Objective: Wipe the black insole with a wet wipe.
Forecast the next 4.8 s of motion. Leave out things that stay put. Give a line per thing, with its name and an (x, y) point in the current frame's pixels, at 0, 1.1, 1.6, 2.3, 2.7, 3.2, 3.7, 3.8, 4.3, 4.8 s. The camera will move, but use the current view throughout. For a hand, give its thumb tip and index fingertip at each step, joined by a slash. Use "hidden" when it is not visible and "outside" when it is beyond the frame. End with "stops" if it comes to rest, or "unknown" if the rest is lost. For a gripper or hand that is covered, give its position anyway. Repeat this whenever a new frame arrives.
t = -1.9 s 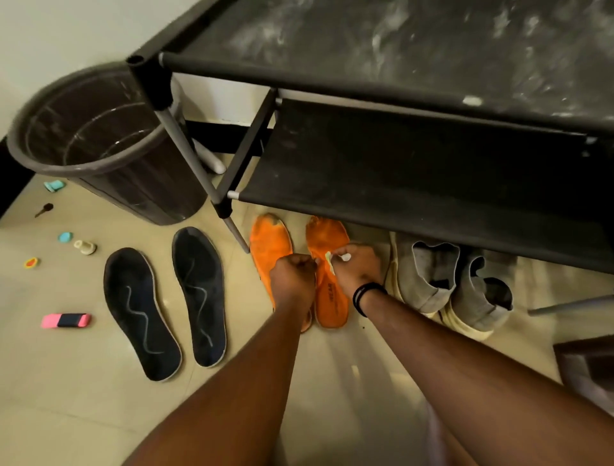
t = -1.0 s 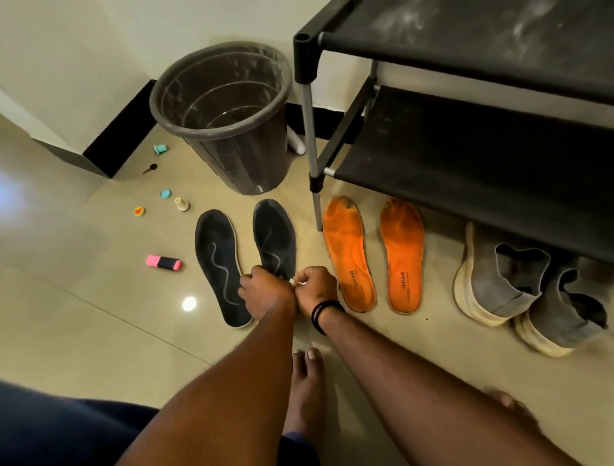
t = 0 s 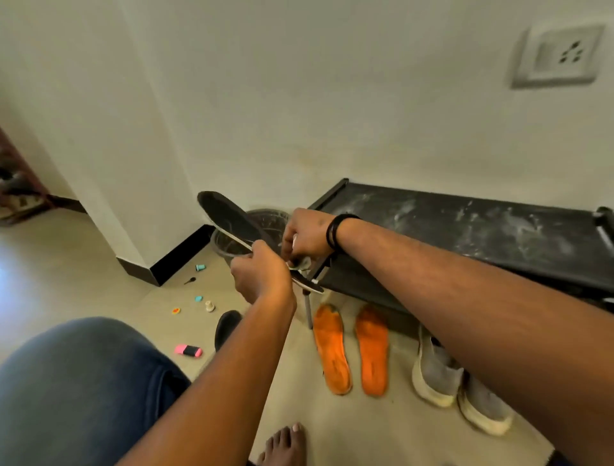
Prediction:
black insole with white edge: (253, 237) (418, 220) (404, 231) (403, 238) (397, 243) stops
crumpled white wet wipe: (301, 264) (479, 185) (464, 211) hidden hidden (459, 215) (464, 211) (459, 213) (451, 221) (465, 219)
left hand: (256, 243)/(265, 250) (443, 215)/(445, 201) (451, 230)/(436, 217) (444, 235)/(441, 215) (443, 237)/(440, 215) (444, 236)/(439, 216) (445, 236)/(440, 216) (443, 237)/(439, 217) stops
right hand: (289, 259)/(284, 262) (475, 184)/(470, 185) (472, 204)/(460, 208) (462, 214)/(458, 216) (460, 219)/(454, 221) (458, 217)/(454, 209) (461, 211)/(458, 211) (457, 211)/(454, 212) (450, 218)/(446, 220) (458, 219)/(455, 220)

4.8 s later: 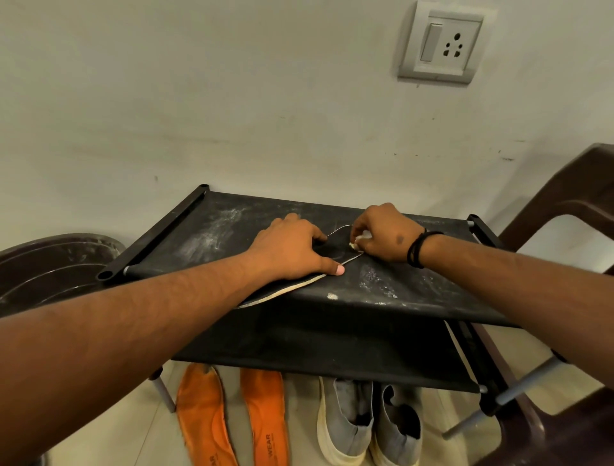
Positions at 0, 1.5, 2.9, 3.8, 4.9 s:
crumpled white wet wipe: (361, 239) hidden hidden (342, 234) (329, 238)
left hand: (344, 271)/(325, 237) (344, 269)/(317, 251) (345, 268)/(312, 254) (345, 268)/(309, 262) (342, 268)/(302, 262)
right hand: (353, 240)/(349, 241) (340, 236)/(332, 236) (352, 243)/(343, 246) (344, 232)/(339, 233) (331, 239)/(327, 240)

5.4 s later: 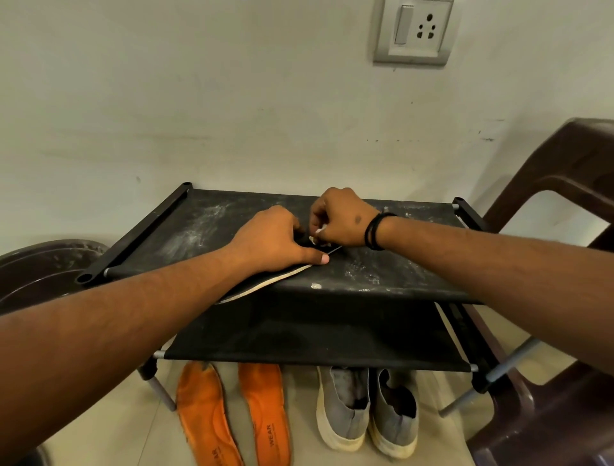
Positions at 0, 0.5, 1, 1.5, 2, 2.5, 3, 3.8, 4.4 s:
black insole with white edge: (272, 274) (266, 261) (267, 264) (280, 242) stops
crumpled white wet wipe: (319, 232) (348, 225) (344, 227) (340, 230) (332, 228) (331, 225) (321, 226) (323, 220) (317, 234)
left hand: (331, 256)/(296, 253) (307, 260)/(300, 239) (298, 258)/(300, 228) (300, 260)/(297, 234) stops
right hand: (321, 234)/(317, 236) (351, 221)/(345, 224) (345, 225)/(338, 230) (339, 227)/(328, 231) (332, 226)/(324, 227) (332, 228)/(324, 232) (325, 222)/(315, 226) (324, 218)/(318, 221) (316, 233)/(310, 238)

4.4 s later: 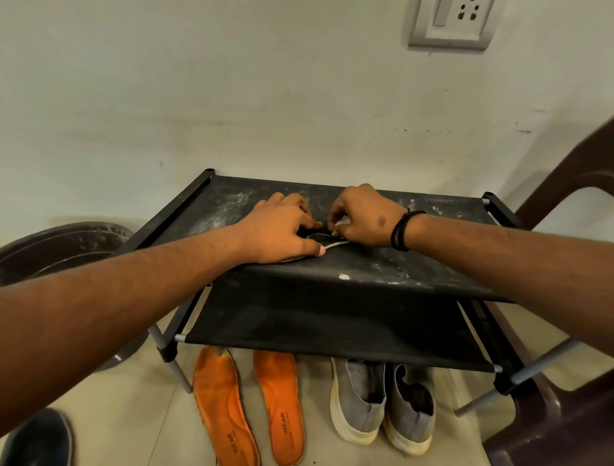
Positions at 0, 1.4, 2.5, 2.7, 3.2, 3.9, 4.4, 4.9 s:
crumpled white wet wipe: (341, 225) (341, 229) (350, 219) (356, 217) (359, 231) (352, 209) (331, 218) (339, 227)
right hand: (340, 225)/(333, 229) (337, 231)/(328, 235) (351, 215)/(342, 219) (353, 220)/(344, 224) (353, 236)/(347, 239) (348, 212)/(339, 214) (328, 221)/(322, 223) (332, 230)/(329, 229)

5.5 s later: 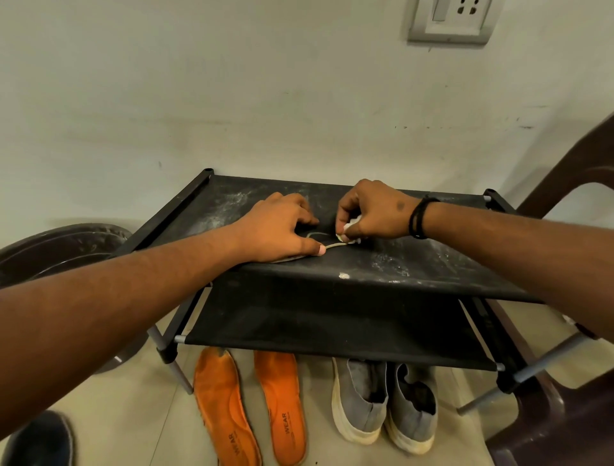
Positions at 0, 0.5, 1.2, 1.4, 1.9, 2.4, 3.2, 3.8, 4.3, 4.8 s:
black insole with white edge: (302, 231) (303, 231) (301, 229) (296, 239) (299, 231) (343, 161) (318, 228) (326, 230) stops
crumpled white wet wipe: (349, 230) (340, 231) (356, 225) (389, 200) (371, 200) (349, 130) (337, 240) (348, 229) (346, 223) (338, 228)
left hand: (324, 247)/(317, 222) (326, 249)/(316, 227) (329, 244)/(318, 228) (330, 215)/(328, 208) (351, 198)/(341, 199) (291, 92)/(290, 101) (313, 247)/(312, 229) (323, 252)/(318, 230) (323, 251)/(316, 234) (323, 252)/(315, 238)
right hand: (344, 231)/(340, 233) (337, 233)/(332, 237) (356, 220)/(350, 223) (387, 201)/(384, 201) (371, 198)/(367, 198) (340, 124)/(342, 124) (332, 242)/(328, 245) (349, 226)/(342, 232) (351, 221)/(345, 228) (344, 224)/(338, 230)

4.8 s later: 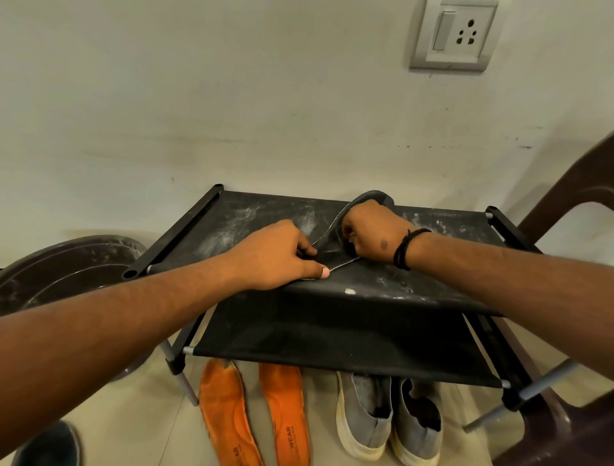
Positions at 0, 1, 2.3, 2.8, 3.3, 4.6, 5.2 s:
black insole with white edge: (331, 246) (365, 209) (365, 207) (332, 254) (332, 250) (344, 243) (344, 260)
crumpled white wet wipe: (343, 243) (326, 255) (328, 245) (327, 236) (330, 230) (360, 210) (362, 257)
left hand: (329, 267)/(321, 253) (330, 272)/(309, 268) (330, 269)/(310, 264) (331, 267)/(311, 259) (332, 267)/(311, 261) (315, 260)/(310, 250) (350, 277)/(342, 276)
right hand: (349, 240)/(343, 245) (328, 250)/(324, 255) (324, 247)/(320, 251) (328, 237)/(323, 233) (334, 228)/(325, 225) (358, 216)/(349, 206) (358, 264)/(348, 262)

